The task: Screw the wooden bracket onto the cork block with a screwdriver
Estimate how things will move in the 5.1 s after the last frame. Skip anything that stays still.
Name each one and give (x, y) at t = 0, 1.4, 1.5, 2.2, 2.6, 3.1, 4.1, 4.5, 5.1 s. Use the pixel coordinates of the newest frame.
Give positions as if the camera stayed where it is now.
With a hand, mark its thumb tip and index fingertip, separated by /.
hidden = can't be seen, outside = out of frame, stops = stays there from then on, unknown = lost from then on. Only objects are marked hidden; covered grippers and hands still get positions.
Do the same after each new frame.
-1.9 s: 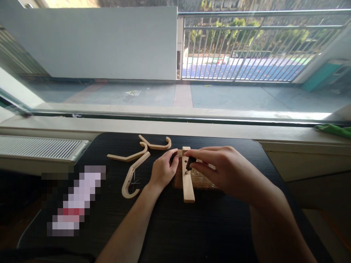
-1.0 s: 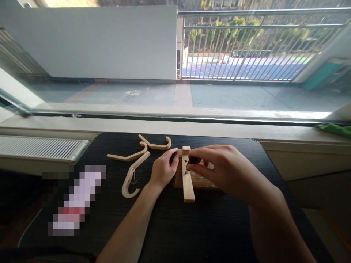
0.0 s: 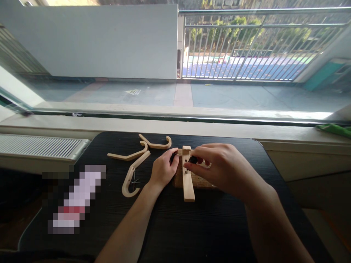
right hand: (186, 164)/(193, 165) (191, 159)/(178, 155) (191, 159)/(180, 157) (188, 165)/(183, 163) (185, 171)/(185, 167) (188, 161)/(181, 152) (191, 157)/(177, 146) (190, 156)/(178, 146) (189, 155)/(180, 149)

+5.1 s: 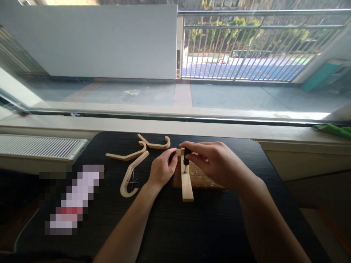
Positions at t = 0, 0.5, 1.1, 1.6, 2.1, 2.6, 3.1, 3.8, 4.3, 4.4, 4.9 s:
right hand: (188, 155)/(179, 149) (186, 152)/(183, 149) (181, 159)/(170, 146) (191, 162)/(177, 155) (187, 160)/(178, 155) (185, 159)/(179, 154) (184, 158)/(180, 154) (179, 159)/(172, 147) (185, 162)/(170, 152) (186, 164)/(169, 154) (188, 162)/(180, 157)

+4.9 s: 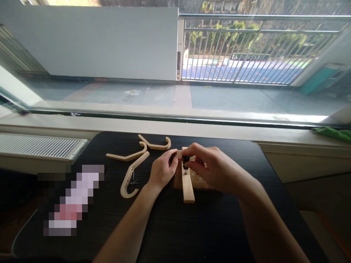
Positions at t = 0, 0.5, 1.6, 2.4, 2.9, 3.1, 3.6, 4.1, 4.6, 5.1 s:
right hand: (189, 163)/(181, 158) (186, 163)/(187, 159) (192, 162)/(189, 162) (189, 159)/(192, 160) (189, 162)/(185, 162) (189, 161)/(188, 163) (189, 160)/(191, 161) (187, 161)/(183, 153) (190, 161)/(192, 158) (184, 162)/(190, 163)

